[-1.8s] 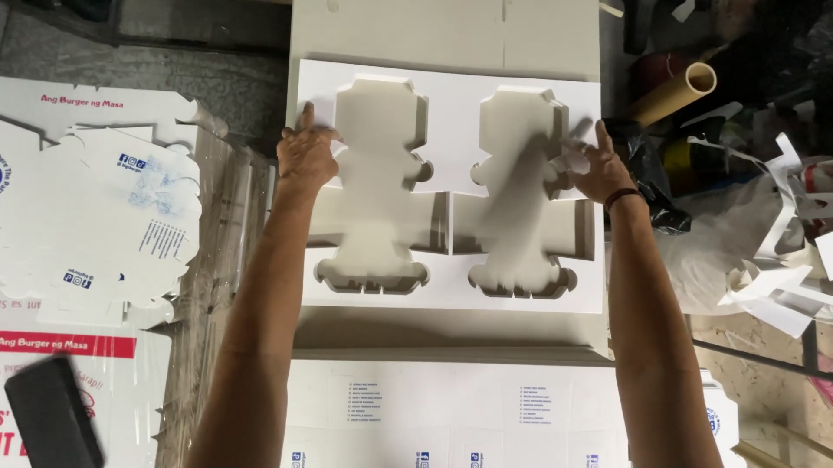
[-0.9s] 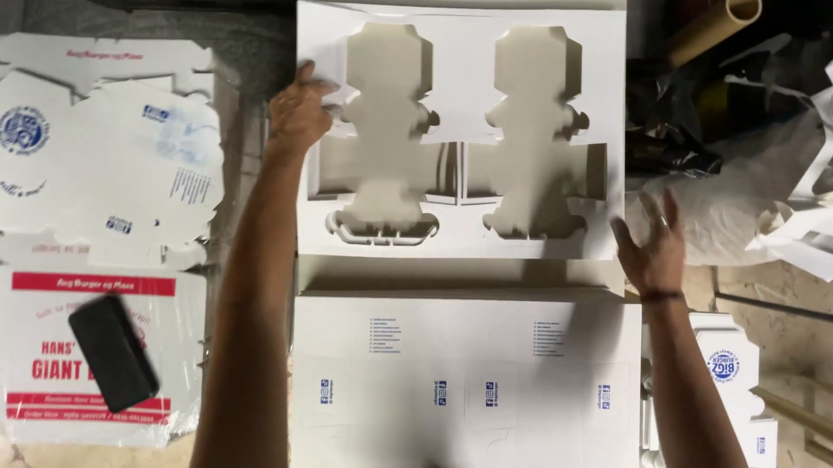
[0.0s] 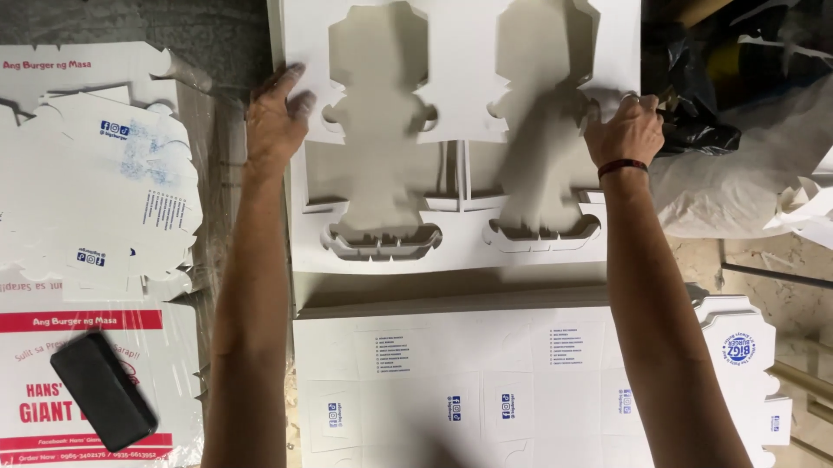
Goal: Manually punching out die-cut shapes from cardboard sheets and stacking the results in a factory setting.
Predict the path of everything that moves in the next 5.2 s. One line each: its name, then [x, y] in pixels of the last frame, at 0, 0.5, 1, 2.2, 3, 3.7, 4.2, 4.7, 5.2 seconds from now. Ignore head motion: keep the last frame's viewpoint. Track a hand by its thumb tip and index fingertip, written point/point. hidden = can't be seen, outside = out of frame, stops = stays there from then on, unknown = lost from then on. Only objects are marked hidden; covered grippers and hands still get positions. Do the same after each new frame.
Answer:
white cardboard offcut frames with two cut-out holes: [461, 130] [470, 140] [467, 144] [464, 118] [461, 118] [467, 122] [467, 223] stops
batch of white die-cut sheets with blue Bigz Burger print: [480, 406] [480, 406] [480, 406] [480, 406] [480, 406] [480, 406] [480, 406] [479, 386] [482, 398]
left hand: [306, 96]/[302, 64] [304, 101]/[307, 64] [297, 104]/[295, 78] [265, 83]/[249, 43] [310, 107]/[296, 77] [352, 265]/[379, 240] [344, 290]/[304, 255] outside outside
right hand: [589, 99]/[622, 110] [609, 156]/[639, 135] [640, 155]/[654, 134] [692, 112]/[694, 119] [628, 145]/[632, 147] [566, 248]/[576, 246] [650, 329]/[688, 304] outside outside

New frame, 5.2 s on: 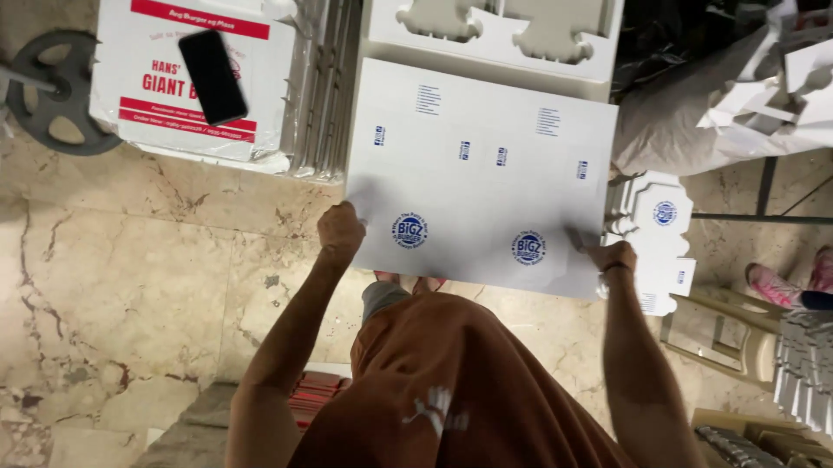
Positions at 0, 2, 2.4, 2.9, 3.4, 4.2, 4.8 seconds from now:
batch of white die-cut sheets with blue Bigz Burger print: [480, 175] [452, 199] [443, 202] [450, 202] [443, 195] [445, 200] [446, 204]
left hand: [353, 221]/[350, 215] [537, 284]/[545, 226] [533, 257]/[541, 221] [550, 232]/[542, 178] [558, 226]/[545, 169] [550, 225]/[565, 198] [543, 228]/[566, 201]
right hand: [579, 246]/[602, 249] [547, 301]/[537, 305] [550, 312]/[568, 288] [553, 257]/[565, 281] [591, 262]/[573, 251] [569, 158]/[574, 179] [599, 155]/[600, 163]

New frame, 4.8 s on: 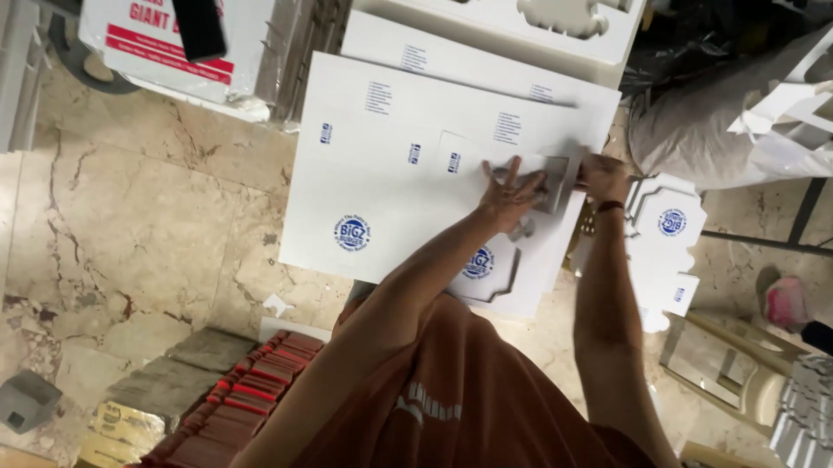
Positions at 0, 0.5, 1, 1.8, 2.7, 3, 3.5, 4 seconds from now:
left hand: [515, 218]/[543, 194] [418, 258]/[444, 241] [468, 270]/[502, 206] [470, 241]/[494, 203] [359, 237]/[388, 197] [343, 214]/[391, 183] [340, 193]/[353, 150] [324, 218]/[335, 227]
right hand: [588, 149]/[590, 159] [551, 338]/[535, 346] [427, 266]/[429, 257] [429, 264]/[429, 258] [366, 266]/[365, 282] [323, 257]/[321, 249] [327, 257]/[325, 252] [335, 245]/[340, 267]

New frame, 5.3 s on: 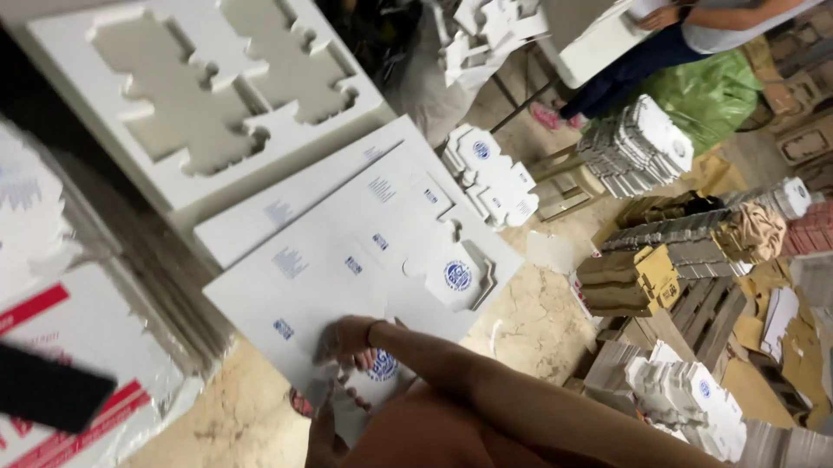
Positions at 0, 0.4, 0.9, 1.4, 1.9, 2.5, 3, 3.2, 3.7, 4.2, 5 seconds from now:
batch of white die-cut sheets with blue Bigz Burger print: [364, 289] [369, 265] [368, 255] [378, 258] [375, 265] [375, 263] [384, 266] [383, 259] [383, 250] [385, 247] [385, 260]
right hand: [333, 359]/[345, 361] [334, 349]/[356, 356] [334, 344]/[352, 345] [329, 348]/[355, 355] [353, 348]/[365, 356] [425, 291]/[423, 288] [414, 300]/[428, 300] [417, 297]/[431, 291] [419, 284]/[430, 293] [428, 276]/[456, 279] [420, 262]/[438, 269]

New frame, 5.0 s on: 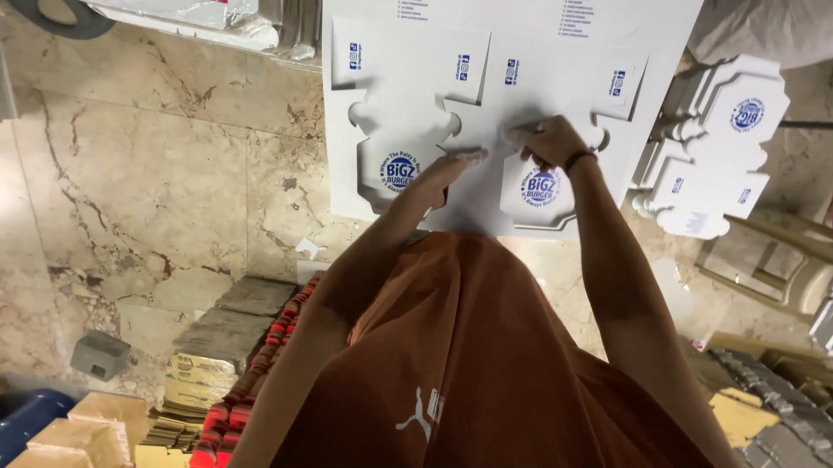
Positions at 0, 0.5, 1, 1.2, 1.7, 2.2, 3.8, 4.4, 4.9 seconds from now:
batch of white die-cut sheets with blue Bigz Burger print: [489, 94] [490, 79] [488, 84] [493, 78] [492, 80] [476, 93] [507, 128] [513, 96] [505, 88]
left hand: [487, 147]/[469, 153] [492, 148]/[491, 148] [494, 144]/[497, 148] [490, 126]/[484, 130] [465, 128]/[458, 119] outside [551, 241]/[551, 239] [580, 230]/[577, 226] [608, 180]/[609, 115]
right hand: [515, 131]/[524, 158] [515, 122]/[526, 146] [524, 133]/[526, 136] [534, 154]/[539, 131] [573, 177]/[557, 218] [506, 198]/[495, 187] unknown

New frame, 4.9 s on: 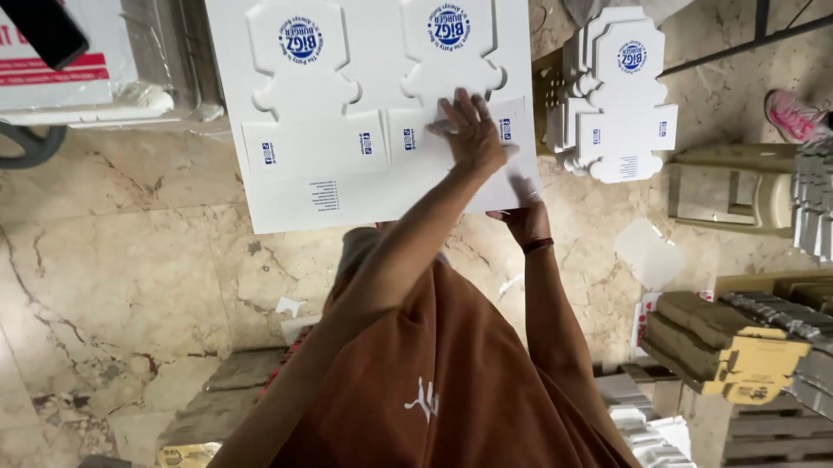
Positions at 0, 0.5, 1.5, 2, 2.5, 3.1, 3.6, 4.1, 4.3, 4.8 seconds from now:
batch of white die-cut sheets with blue Bigz Burger print: [384, 104] [389, 109] [392, 111] [385, 109] [384, 107] [376, 109] [368, 95] [368, 86] [354, 81] [327, 82]
bunch of white burger box blanks with blue logo: hidden hidden hidden hidden hidden hidden [456, 93] [463, 103] [461, 103] [505, 104]
left hand: [500, 155]/[476, 98] [506, 142]/[479, 83] [469, 171]/[478, 119] [440, 162]/[459, 121] [426, 176]/[454, 125] [443, 178]/[454, 135] [474, 96]/[456, 89] [395, 97]/[414, 109] [379, 96]/[398, 100] [366, 91]/[386, 99]
right hand: [520, 184]/[513, 180] [534, 166]/[526, 186] [529, 174]/[520, 190] [484, 189]/[497, 186] [420, 204]/[434, 177] [506, 185]/[488, 184] [437, 184]/[444, 178] [489, 170]/[475, 188] [480, 155]/[483, 161] [518, 189]/[531, 157]

